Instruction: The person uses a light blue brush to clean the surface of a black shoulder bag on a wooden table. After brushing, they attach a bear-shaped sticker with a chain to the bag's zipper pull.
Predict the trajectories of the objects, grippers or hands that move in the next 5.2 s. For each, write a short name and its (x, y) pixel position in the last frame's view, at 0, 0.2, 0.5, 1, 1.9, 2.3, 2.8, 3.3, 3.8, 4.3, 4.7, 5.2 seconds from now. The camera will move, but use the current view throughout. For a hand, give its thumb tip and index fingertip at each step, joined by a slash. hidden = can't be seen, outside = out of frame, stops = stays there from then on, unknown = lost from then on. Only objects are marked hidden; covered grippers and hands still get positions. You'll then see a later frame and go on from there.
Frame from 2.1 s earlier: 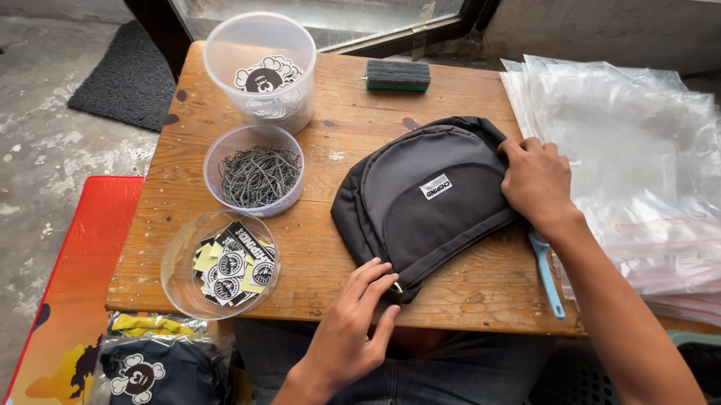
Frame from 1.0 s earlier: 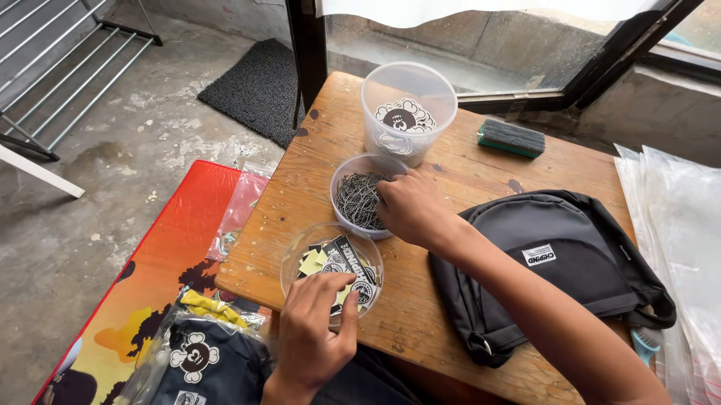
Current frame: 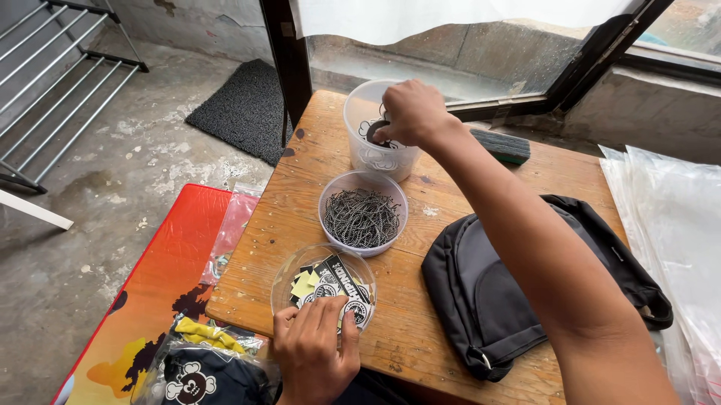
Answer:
bear-shaped sticker tag: (380, 132) (382, 109) (452, 176) (554, 256) (539, 263) (542, 265) (548, 273) (547, 272) (534, 266) stops
metal ball chain: hidden (387, 118) (454, 185) (583, 264) (572, 275) (565, 275) (567, 280) (572, 278) (565, 274) (575, 273) (576, 275) (584, 278)
left hand: (350, 311)/(350, 300) (351, 312)/(351, 301) (357, 303)/(358, 289) (575, 263)/(593, 256) (548, 263)/(558, 259) (547, 263)/(556, 264) (554, 274)/(560, 270) (548, 269)/(562, 265) (538, 263)/(556, 263) stops
right hand: (376, 142)/(400, 126) (390, 86)/(389, 83) (484, 155)/(479, 151) (599, 260)/(575, 238) (584, 273)/(576, 265) (563, 278)/(559, 280) (564, 282)/(561, 287) (572, 285)/(584, 270) (559, 281)/(556, 261) (584, 268)/(568, 262) (598, 265)/(583, 260) (617, 262)/(599, 256)

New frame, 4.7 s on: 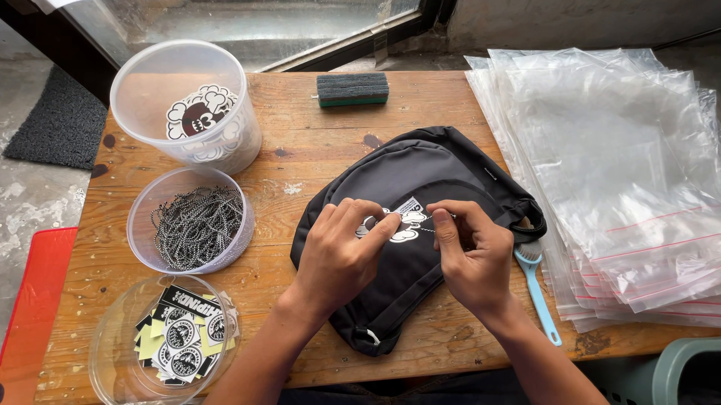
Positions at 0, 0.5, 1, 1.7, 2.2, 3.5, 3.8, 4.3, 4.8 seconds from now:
bear-shaped sticker tag: (384, 226) (386, 225) (378, 227) (376, 258) (376, 259) (378, 280) (374, 282) (369, 282) (367, 280)
metal ball chain: (424, 226) (430, 228) (404, 241) hidden hidden hidden hidden (369, 319) (365, 318)
left hand: (382, 223)/(398, 221) (383, 224)/(397, 220) (350, 244)/(381, 212) (354, 339)/(361, 320) (369, 336)/(368, 329) (358, 312)/(350, 310) (361, 318)/(356, 309) (366, 338)/(363, 332) (365, 336)/(357, 331)
right hand: (442, 208)/(428, 207) (457, 200)/(441, 198) (404, 236)/(402, 235) (373, 290)/(386, 284) (367, 304)/(387, 297) (377, 332)/(383, 323) (375, 332)/(376, 326) (376, 331)/(377, 328) (374, 326)/(374, 324)

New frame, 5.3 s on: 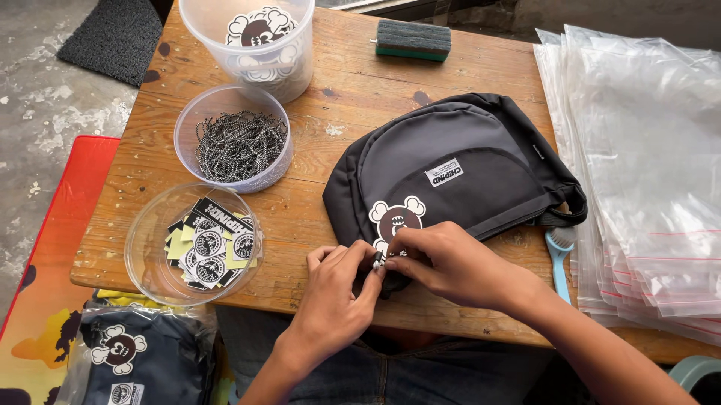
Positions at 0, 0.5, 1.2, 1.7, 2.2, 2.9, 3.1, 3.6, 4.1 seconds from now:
bear-shaped sticker tag: (399, 225) (403, 232) (400, 234) (401, 235) stops
left hand: (381, 268)/(378, 269) (385, 271)/(382, 272) (384, 275)/(379, 275) (383, 275)/(374, 279) (380, 277)/(376, 280) (380, 277)/(369, 285) stops
right hand: (387, 266)/(394, 262) (394, 289)/(410, 281) (387, 293)/(414, 284) (385, 296)/(413, 287) (387, 293)/(413, 290) (388, 296)/(406, 289) (388, 299)/(403, 292) (396, 290)/(404, 289) (398, 291)/(404, 287)

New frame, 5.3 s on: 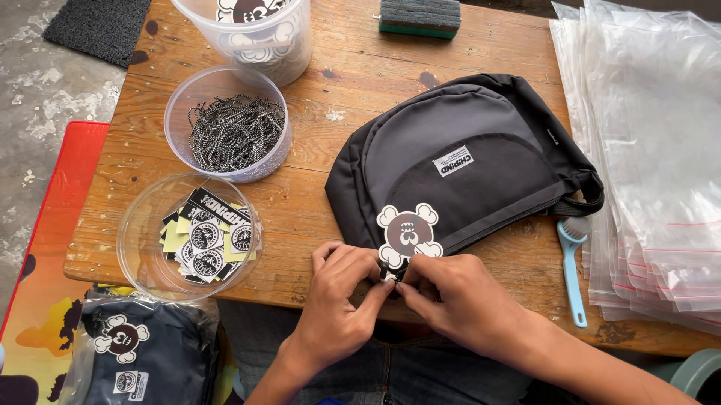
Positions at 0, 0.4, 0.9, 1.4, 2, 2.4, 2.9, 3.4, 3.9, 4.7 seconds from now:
left hand: (387, 281)/(375, 289) (388, 285)/(379, 292) (394, 285)/(386, 289) (391, 277)/(379, 285) (390, 278)/(378, 288) (389, 276)/(378, 287) (390, 283)/(381, 289) (382, 281)/(382, 287) (392, 279)/(395, 272) (393, 281)/(391, 279)
right hand: (401, 291)/(417, 292) (402, 289)/(417, 289) (401, 295)/(413, 287) (403, 294)/(413, 290) (396, 292)/(410, 291) (397, 290)/(404, 287) (397, 290)/(410, 273) (405, 282)/(415, 285) (422, 276)/(409, 283) (419, 276)/(408, 283)

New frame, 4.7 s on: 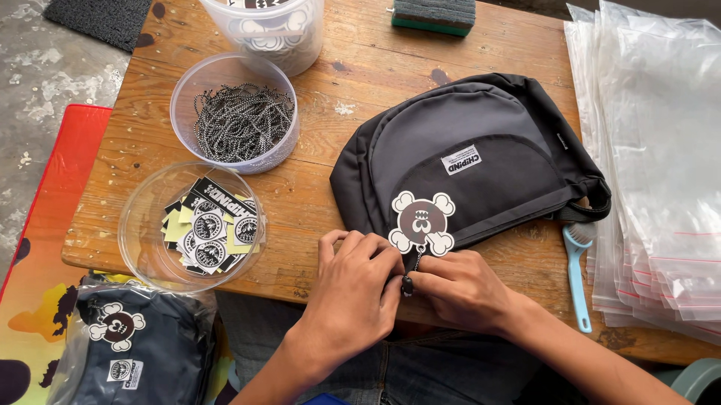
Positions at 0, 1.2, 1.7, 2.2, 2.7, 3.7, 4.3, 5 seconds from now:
bear-shaped sticker tag: (421, 222) (426, 243) (431, 236) (422, 234) (412, 237) (429, 239) stops
metal ball chain: (418, 258) (431, 275) (428, 270) (426, 265) stops
left hand: (398, 280)/(396, 277) (394, 291)/(392, 288) (394, 287)/(405, 271) (395, 286)/(399, 283) (398, 274)/(405, 277) (419, 266)/(418, 269) (415, 267)/(421, 271) (412, 266)/(407, 257)
right hand: (423, 275)/(412, 282) (444, 253)/(454, 253) (434, 270)/(441, 277) (437, 273)/(443, 281) (438, 274)/(430, 269) (430, 253)/(427, 241) (429, 255)/(431, 250) (426, 264)/(422, 260)

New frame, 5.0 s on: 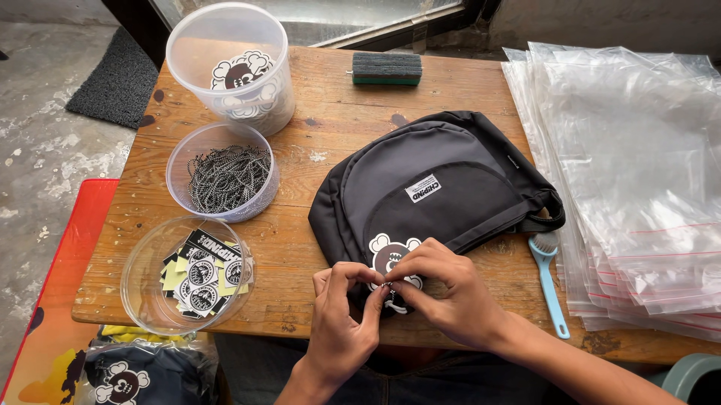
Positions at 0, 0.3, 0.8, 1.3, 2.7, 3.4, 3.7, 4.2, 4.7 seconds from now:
left hand: (383, 288)/(376, 281) (382, 288)/(375, 282) (386, 292)/(387, 286) (381, 290)/(391, 277) (384, 303)/(379, 308) (384, 291)/(386, 301) (387, 295)/(390, 296) (393, 303)/(391, 302) (386, 297)/(386, 298)
right hand: (391, 284)/(386, 281) (385, 296)/(384, 285) (404, 293)/(401, 293) (399, 288)/(401, 285) (391, 287)/(400, 287) (390, 290)/(400, 290) (394, 299)/(399, 300) (392, 294)/(401, 308) (393, 295)/(392, 293)

